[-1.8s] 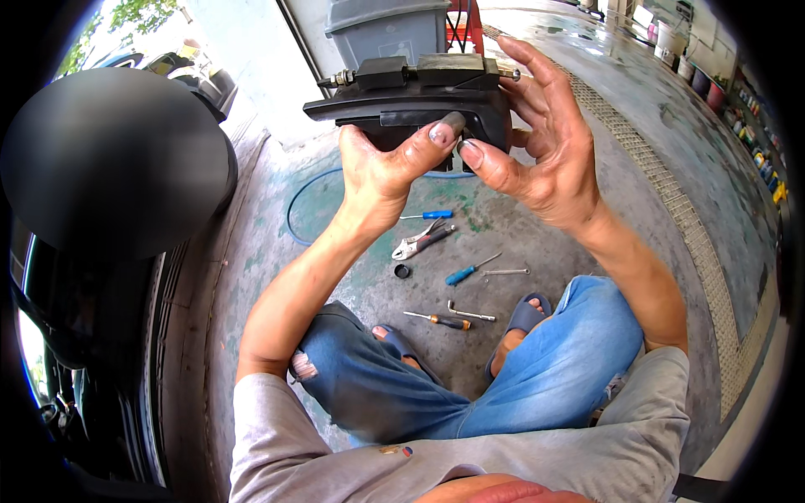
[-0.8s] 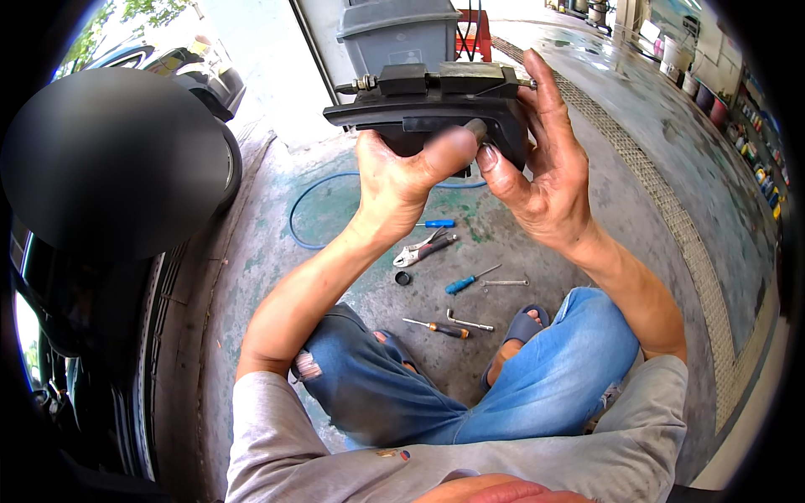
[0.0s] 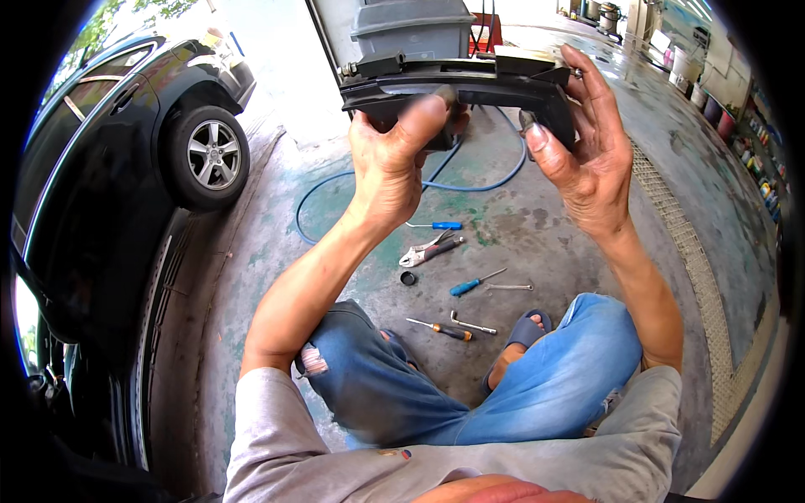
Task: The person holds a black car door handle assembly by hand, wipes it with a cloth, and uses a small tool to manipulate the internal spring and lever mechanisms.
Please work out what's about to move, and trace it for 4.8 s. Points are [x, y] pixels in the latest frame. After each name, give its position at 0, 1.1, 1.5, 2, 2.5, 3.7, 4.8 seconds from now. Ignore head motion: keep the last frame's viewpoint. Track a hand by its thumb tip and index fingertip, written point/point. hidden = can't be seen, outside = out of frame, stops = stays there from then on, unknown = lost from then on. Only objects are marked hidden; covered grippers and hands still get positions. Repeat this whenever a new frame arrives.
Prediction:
black car door handle assembly: [458, 88] [455, 97] stops
left hand: [433, 99]/[442, 91] [460, 130]/[459, 109] [468, 130]/[465, 114] [473, 133]/[467, 113] [471, 132]/[469, 112] [467, 128]/[462, 113] [458, 125]/[454, 110]
right hand: [533, 132]/[566, 51] [505, 164]/[541, 56] [502, 168]/[538, 59] [498, 170]/[533, 59] [497, 174]/[530, 58] [502, 168]/[529, 58] [511, 170]/[532, 62]

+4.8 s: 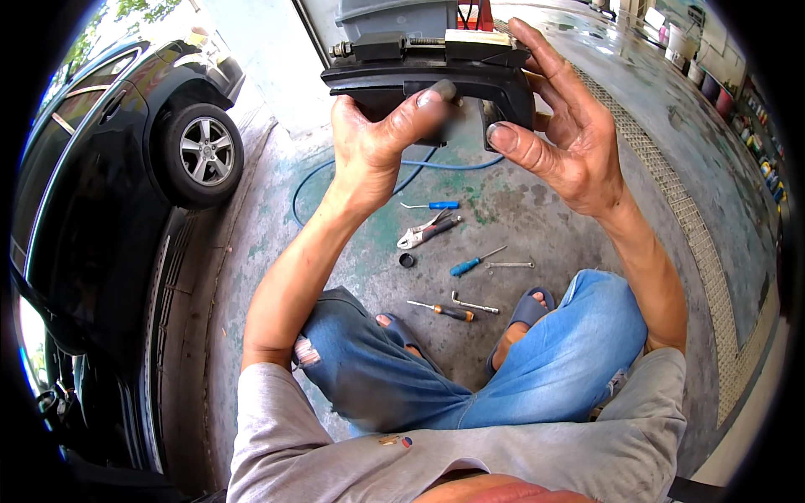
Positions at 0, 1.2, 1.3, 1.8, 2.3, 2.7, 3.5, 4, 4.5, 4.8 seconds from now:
right hand: [498, 139]/[514, 27] [506, 136]/[519, 26] [505, 137]/[520, 25] [519, 117]/[521, 20] [524, 118]/[522, 28] [524, 122]/[521, 29] [524, 123]/[520, 28] [524, 122]/[520, 29] [522, 122]/[520, 30] [516, 125]/[513, 34]

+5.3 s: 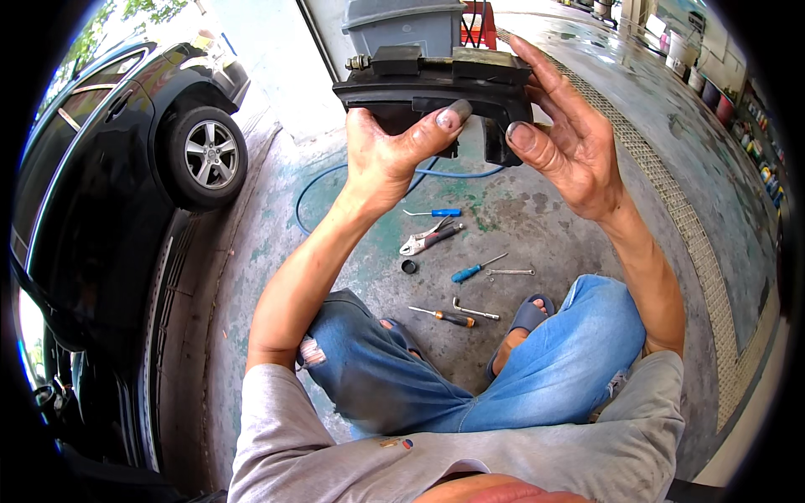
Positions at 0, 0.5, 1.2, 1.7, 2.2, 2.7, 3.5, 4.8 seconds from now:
left hand: [460, 115]/[453, 99] [441, 115]/[440, 93] [450, 116]/[444, 92] [456, 122]/[447, 97] [456, 121]/[449, 100] [450, 122]/[445, 104] [454, 124]/[446, 103] [459, 119]/[454, 99]
right hand: [516, 136]/[514, 47] [497, 141]/[507, 40] [503, 137]/[509, 45] [531, 99]/[513, 52] [538, 92]/[534, 70] stops

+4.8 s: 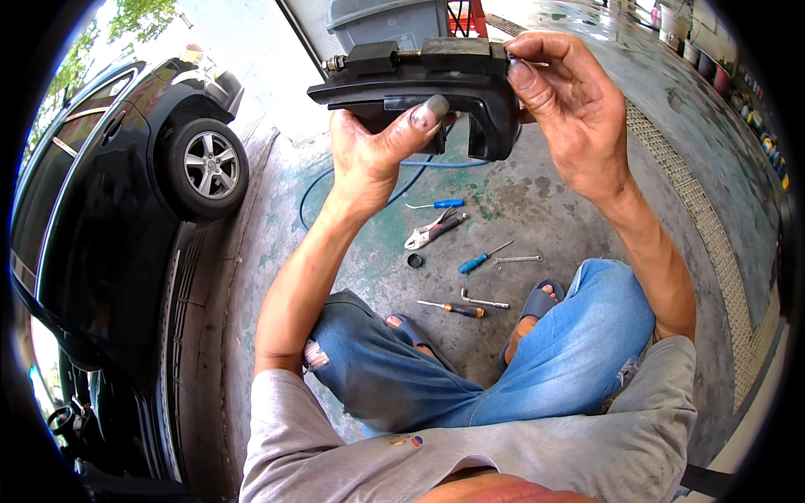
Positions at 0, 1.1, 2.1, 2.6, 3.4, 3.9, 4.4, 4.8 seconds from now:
black car door handle assembly: [420, 84] [413, 79] [411, 79] [411, 77] [412, 71] stops
left hand: [436, 109]/[433, 89] [425, 100]/[421, 82] [416, 103]/[408, 80] [420, 101]/[413, 81] [430, 98]/[430, 74] [416, 95]/[412, 73] [419, 96]/[414, 73] [414, 97]/[407, 70]
right hand: [519, 75]/[511, 49] [470, 137]/[504, 45] [470, 135]/[506, 49] [471, 128]/[506, 52] [484, 102]/[510, 43] stops

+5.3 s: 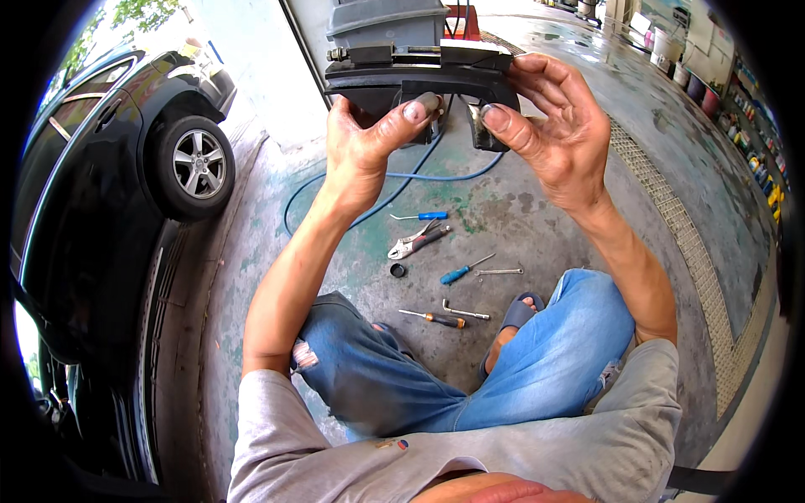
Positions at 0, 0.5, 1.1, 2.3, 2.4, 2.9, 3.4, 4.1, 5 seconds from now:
left hand: [417, 109]/[416, 86] [419, 110]/[415, 86] [419, 110]/[411, 83] [421, 115]/[413, 89] [422, 113]/[414, 88] [420, 115]/[410, 86] [431, 114]/[422, 91] [429, 127]/[426, 89] [424, 127]/[425, 90]
right hand: [489, 117]/[517, 60] [490, 117]/[516, 61] [492, 116]/[516, 60] [485, 124]/[509, 67] [487, 122]/[511, 66] [489, 124]/[515, 65] [487, 123]/[513, 61] [481, 138]/[517, 63] [473, 142]/[516, 63]

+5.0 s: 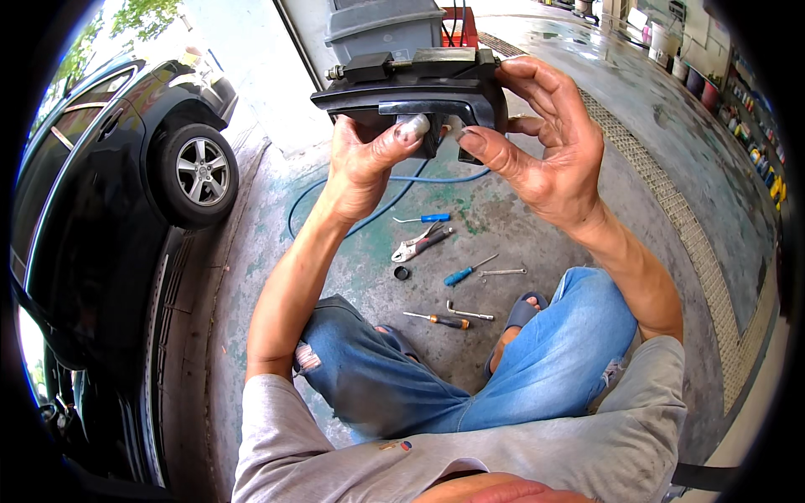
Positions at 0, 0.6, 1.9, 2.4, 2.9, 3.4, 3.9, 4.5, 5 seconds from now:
left hand: [416, 131]/[419, 93] [418, 131]/[416, 96] [422, 130]/[416, 98] [424, 130]/[418, 98] [429, 132]/[422, 98] [428, 127]/[422, 95] [430, 130]/[426, 100] [431, 133]/[427, 97] [450, 142]/[438, 103]

